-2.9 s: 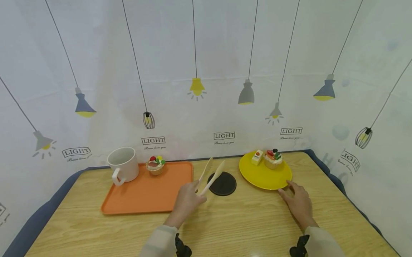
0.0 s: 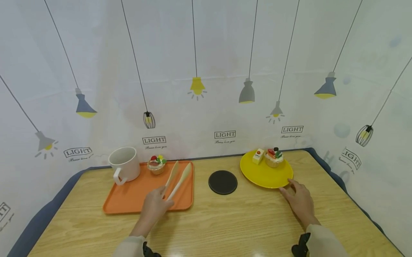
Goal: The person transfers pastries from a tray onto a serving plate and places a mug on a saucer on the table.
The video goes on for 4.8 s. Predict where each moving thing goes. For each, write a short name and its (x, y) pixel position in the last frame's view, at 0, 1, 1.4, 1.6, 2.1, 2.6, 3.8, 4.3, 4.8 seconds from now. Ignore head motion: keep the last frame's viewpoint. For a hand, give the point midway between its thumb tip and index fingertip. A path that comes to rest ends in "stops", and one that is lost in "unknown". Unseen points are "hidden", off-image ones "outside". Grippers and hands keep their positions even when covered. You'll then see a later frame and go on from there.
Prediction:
cream-colored serving tongs: (176, 182) (165, 185) (162, 186) (162, 186) (161, 189) (158, 192) (148, 193) (149, 190) (149, 188)
left hand: (172, 190) (163, 193) (158, 195) (158, 195) (157, 199) (154, 203) (146, 205) (147, 201) (148, 198)

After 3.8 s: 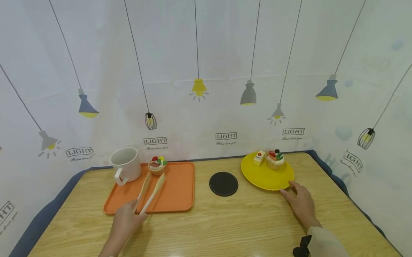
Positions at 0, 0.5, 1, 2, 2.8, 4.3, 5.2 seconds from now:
cream-colored serving tongs: (149, 193) (150, 191) (150, 189) (152, 187) stops
left hand: (147, 206) (148, 201) (148, 198) (150, 195) stops

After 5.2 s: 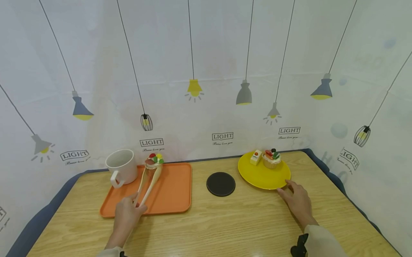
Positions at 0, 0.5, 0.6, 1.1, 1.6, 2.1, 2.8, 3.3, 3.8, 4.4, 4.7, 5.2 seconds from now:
cream-colored serving tongs: (147, 187) (148, 186) (148, 186) (148, 186) (150, 185) (151, 186) (153, 186) (156, 185) (159, 185) (161, 185) (163, 184) (168, 184)
cupcake with red, yellow and green fruit topping: (154, 163) (156, 162) (155, 162) (156, 161) (158, 160) (159, 160) (161, 160) (164, 159) (168, 158) (170, 157) (173, 157) (177, 156)
left hand: (145, 196) (146, 196) (146, 196) (146, 196) (147, 195) (148, 195) (151, 195) (153, 195) (156, 195) (158, 194) (159, 193) (163, 193)

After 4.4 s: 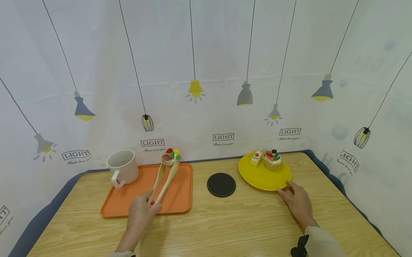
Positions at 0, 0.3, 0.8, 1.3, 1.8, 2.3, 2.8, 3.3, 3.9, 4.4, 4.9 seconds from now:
cream-colored serving tongs: (162, 185) (164, 184) (169, 184) (172, 184) (174, 184) (176, 184) (180, 183) (183, 182) (190, 182) (194, 182) (199, 182)
cupcake with red, yellow and green fruit topping: (171, 158) (174, 158) (178, 157) (181, 157) (183, 156) (185, 157) (188, 156) (192, 156) (199, 156) (204, 156) (208, 156)
left hand: (159, 194) (160, 193) (164, 193) (167, 192) (169, 192) (171, 192) (174, 192) (178, 192) (184, 191) (188, 191) (191, 190)

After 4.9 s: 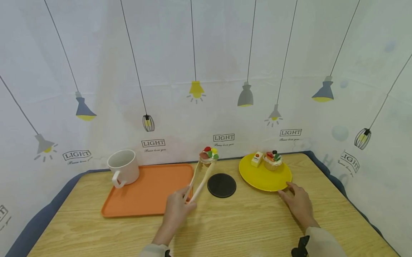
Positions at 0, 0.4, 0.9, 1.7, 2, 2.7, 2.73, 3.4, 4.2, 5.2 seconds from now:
cream-colored serving tongs: (200, 182) (203, 182) (207, 183) (212, 182) (214, 183) (221, 185) (221, 185) (226, 187) (231, 188) (237, 187)
cupcake with red, yellow and green fruit topping: (209, 156) (212, 156) (216, 157) (222, 157) (223, 157) (231, 161) (231, 161) (237, 164) (242, 164) (247, 164)
left hand: (192, 191) (195, 190) (199, 190) (203, 191) (205, 191) (211, 195) (211, 195) (216, 196) (221, 195) (226, 194)

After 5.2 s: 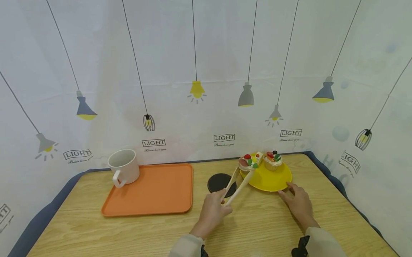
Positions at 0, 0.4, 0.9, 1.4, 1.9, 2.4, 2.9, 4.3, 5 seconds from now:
cream-colored serving tongs: (237, 187) (239, 187) (243, 189) (246, 190) (248, 191) (250, 191) (250, 191) (251, 186) (251, 185)
cupcake with red, yellow and green fruit topping: (248, 164) (250, 165) (254, 167) (257, 169) (260, 170) (262, 171) stops
left hand: (226, 194) (228, 194) (232, 195) (235, 196) (238, 197) (241, 197) stops

